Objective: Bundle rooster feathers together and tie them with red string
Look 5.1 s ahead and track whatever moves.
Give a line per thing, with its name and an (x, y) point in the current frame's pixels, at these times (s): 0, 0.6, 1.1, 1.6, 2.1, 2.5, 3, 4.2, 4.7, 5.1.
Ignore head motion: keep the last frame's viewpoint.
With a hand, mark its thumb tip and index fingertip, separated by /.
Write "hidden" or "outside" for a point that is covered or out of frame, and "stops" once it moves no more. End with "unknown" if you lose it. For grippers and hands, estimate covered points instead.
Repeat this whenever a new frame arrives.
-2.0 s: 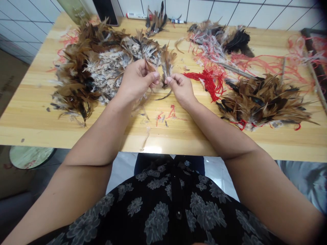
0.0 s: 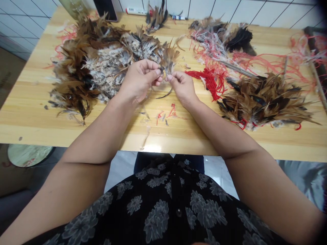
thin curved black feather: (166, 95) (166, 95) (166, 95) (166, 95) (166, 95) (166, 95) (166, 95) (167, 94) (157, 64) (154, 63)
left hand: (168, 71)/(155, 69) (166, 77)/(156, 75) (166, 78)/(156, 75) (167, 76)/(156, 72) (170, 77)/(159, 68) (169, 76)/(156, 75) (171, 74)/(158, 78) (160, 96)/(160, 96) (165, 66)/(151, 68) (168, 67)/(154, 69)
right hand: (159, 72)/(164, 82) (157, 74)/(163, 83) (156, 76)/(162, 83) (157, 74)/(163, 84) (156, 73)/(166, 83) (160, 77)/(165, 84) (160, 79)/(164, 86) (161, 69)/(166, 82) (165, 71)/(168, 80) (163, 74)/(167, 83)

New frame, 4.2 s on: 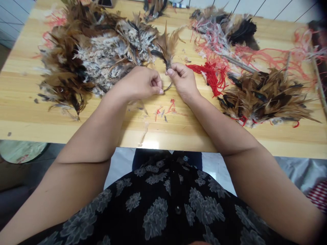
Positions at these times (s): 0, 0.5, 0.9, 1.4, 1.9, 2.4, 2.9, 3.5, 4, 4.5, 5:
bunch of brown and black feathers: (168, 49) (172, 47) (167, 50) (162, 54) (163, 55) (160, 54) (161, 52) (171, 50) (174, 49) (172, 50) (170, 50)
thin curved black feather: (166, 89) (156, 56) (152, 54) (154, 53) (157, 56) hidden hidden hidden hidden hidden hidden
left hand: (158, 91)/(159, 91) (165, 58)/(149, 60) (167, 60)/(153, 61) (167, 65)/(148, 61) (173, 65)/(155, 62) (175, 70)/(166, 72) (171, 68)/(160, 67) (150, 72)/(149, 74) (156, 69)/(152, 67) (167, 72)/(161, 69) (164, 71)/(160, 69)
right hand: (159, 62)/(165, 76) (164, 64)/(167, 74) (162, 67)/(166, 78) (153, 70)/(165, 80) (158, 71)/(165, 79) (155, 74)/(165, 81) (155, 72)/(164, 80) (162, 61)/(168, 75) stops

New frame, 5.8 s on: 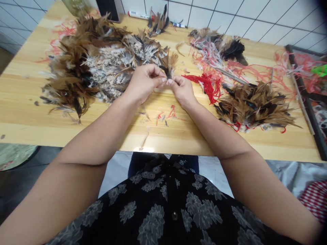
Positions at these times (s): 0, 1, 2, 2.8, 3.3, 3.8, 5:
left hand: (166, 80)/(160, 78) (170, 79)/(160, 75) (173, 80)/(160, 79) (148, 78)/(150, 78) (132, 83)/(132, 82) (151, 73)/(147, 73) (159, 81)/(160, 84)
right hand: (158, 75)/(166, 85) (157, 78)/(166, 86) (155, 81)/(163, 88) (163, 72)/(164, 85) (162, 76)/(165, 86) (164, 73)/(167, 84) (160, 72)/(166, 86)

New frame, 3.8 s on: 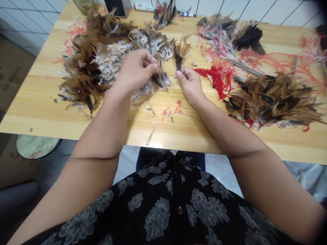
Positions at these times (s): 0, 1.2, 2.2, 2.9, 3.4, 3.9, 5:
bunch of brown and black feathers: (179, 54) (177, 56) (184, 51) (179, 56) (171, 61) (174, 60) (177, 57)
left hand: (157, 68)/(153, 68) (165, 77)/(166, 79) (158, 66)/(161, 66) (162, 82)/(162, 81) (167, 80)/(165, 80) (162, 69)/(162, 63) (170, 75)/(174, 75)
right hand: (170, 68)/(173, 80) (166, 67)/(172, 81) (174, 63)/(177, 75) (170, 64)/(173, 79) (161, 75)/(172, 85) (163, 72)/(171, 83) (167, 66)/(172, 81)

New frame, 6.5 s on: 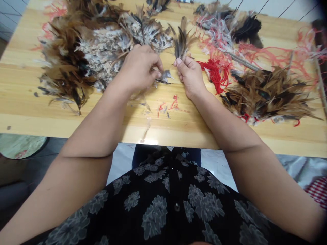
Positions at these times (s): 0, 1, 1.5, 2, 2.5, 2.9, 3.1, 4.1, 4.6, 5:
bunch of brown and black feathers: (181, 43) (174, 47) (170, 49) (170, 49) (186, 37) (181, 41) (179, 40) (179, 42) (177, 43) (173, 46)
left hand: (160, 73)/(161, 70) (165, 64)/(163, 68) (160, 64)/(165, 73) (165, 63)/(170, 70) (166, 80)/(165, 81) (166, 79)/(166, 80) (164, 74)/(164, 74) (163, 71)/(162, 73) (157, 70)/(162, 68) (159, 70)/(161, 66)
right hand: (171, 55)/(175, 65) (164, 60)/(168, 74) (155, 66)/(166, 75) (156, 68)/(168, 75) (173, 52)/(178, 63) (167, 48)/(175, 67) (166, 50)/(175, 68) (166, 52)/(173, 70) (167, 59)/(171, 70) (164, 63)/(170, 74)

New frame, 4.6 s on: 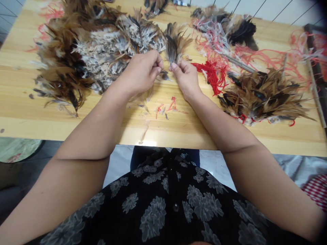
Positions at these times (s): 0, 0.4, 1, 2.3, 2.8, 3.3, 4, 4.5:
bunch of brown and black feathers: (175, 46) (170, 48) (168, 52) (178, 45) (175, 46) (177, 45) (169, 51) (180, 44)
slender brown feather: hidden hidden hidden (158, 80) (161, 86) (148, 52) (151, 50) hidden
left hand: (156, 71)/(160, 69) (157, 72)/(159, 68) (157, 68)/(164, 67) (152, 87)/(145, 87) (145, 96)/(143, 96) (156, 69)/(156, 67) (168, 71)/(157, 67) (164, 71)/(157, 67)
right hand: (165, 61)/(169, 72) (162, 65)/(168, 75) (154, 69)/(166, 77) (170, 59)/(173, 68) (167, 61)/(172, 71) (165, 58)/(170, 72) (153, 68)/(167, 78) (168, 59)/(173, 68)

